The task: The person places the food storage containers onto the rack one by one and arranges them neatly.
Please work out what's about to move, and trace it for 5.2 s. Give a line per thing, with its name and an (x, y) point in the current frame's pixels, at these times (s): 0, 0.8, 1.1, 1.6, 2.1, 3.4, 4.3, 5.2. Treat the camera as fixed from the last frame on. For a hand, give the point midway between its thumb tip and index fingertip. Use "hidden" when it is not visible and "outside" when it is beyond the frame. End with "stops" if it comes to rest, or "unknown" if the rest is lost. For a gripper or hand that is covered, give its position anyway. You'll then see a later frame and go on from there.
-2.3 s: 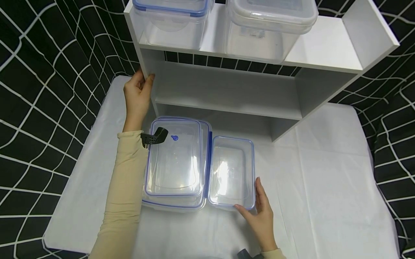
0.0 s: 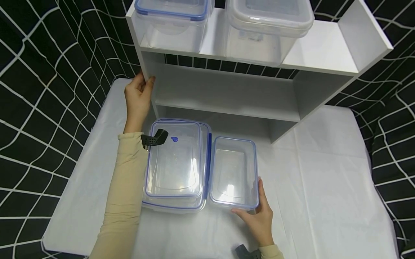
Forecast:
tall clear container with light blue lid rim: (233, 173) (232, 170) (231, 169) (235, 168) (250, 166) (351, 115) (347, 76) (353, 54)
right hand: (252, 189) (249, 184) (248, 184) (254, 184) (266, 184) (347, 164) (360, 124) unknown

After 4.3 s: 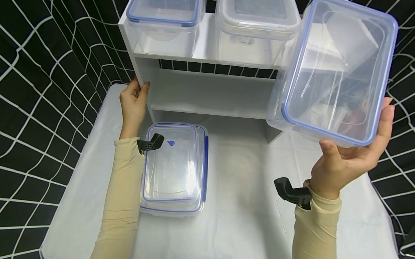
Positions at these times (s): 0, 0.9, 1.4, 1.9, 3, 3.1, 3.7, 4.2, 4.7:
tall clear container with light blue lid rim: (334, 76) (339, 55) (342, 44) (337, 33) stops

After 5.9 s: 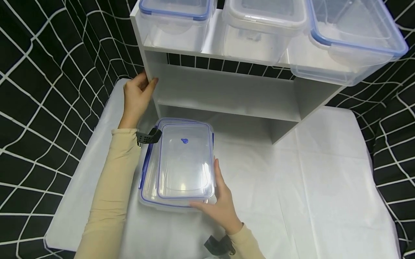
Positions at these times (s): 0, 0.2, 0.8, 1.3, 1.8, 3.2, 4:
shallow clear container with blue vent: (185, 160) (192, 162) (190, 160) (193, 160) (199, 160) (216, 122) (215, 107)
right hand: (213, 177) (218, 178) (216, 175) (219, 175) (224, 174) (238, 143) (237, 128)

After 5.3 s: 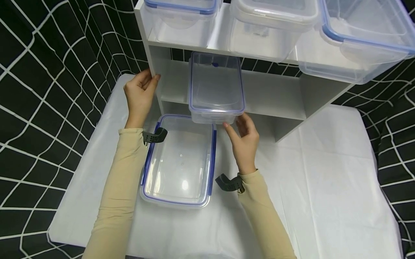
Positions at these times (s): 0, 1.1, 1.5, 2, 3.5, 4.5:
shallow clear container with blue vent: (217, 86) (202, 82) stops
large clear container with dark blue clips: (180, 161) (180, 161) (180, 161) (179, 161) (201, 172) (206, 174)
right hand: (237, 117) (230, 122) (225, 159) (213, 181) (233, 199) (234, 198)

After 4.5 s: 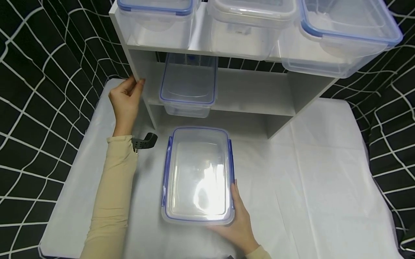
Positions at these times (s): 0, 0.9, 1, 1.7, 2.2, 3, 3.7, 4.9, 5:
large clear container with dark blue clips: (198, 176) (224, 175) (222, 174) (226, 172) (228, 171) (224, 168) (222, 167) stops
right hand: (228, 198) (251, 200) (249, 199) (253, 199) (256, 197) (249, 194) (247, 194) stops

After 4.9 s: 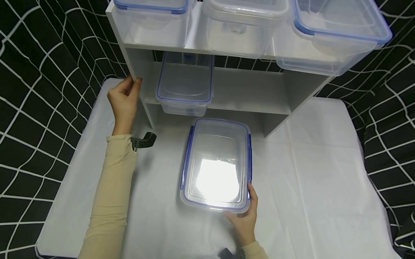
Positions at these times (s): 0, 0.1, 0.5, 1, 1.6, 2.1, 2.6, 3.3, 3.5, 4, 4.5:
large clear container with dark blue clips: (217, 165) (217, 165) (216, 166) (216, 165) (219, 165) (219, 165) (214, 163) (220, 168) (227, 170) (266, 169) hidden
right hand: (242, 190) (242, 189) (243, 191) (241, 193) (245, 193) (247, 193) (241, 191) (251, 198) (258, 199) (297, 204) unknown

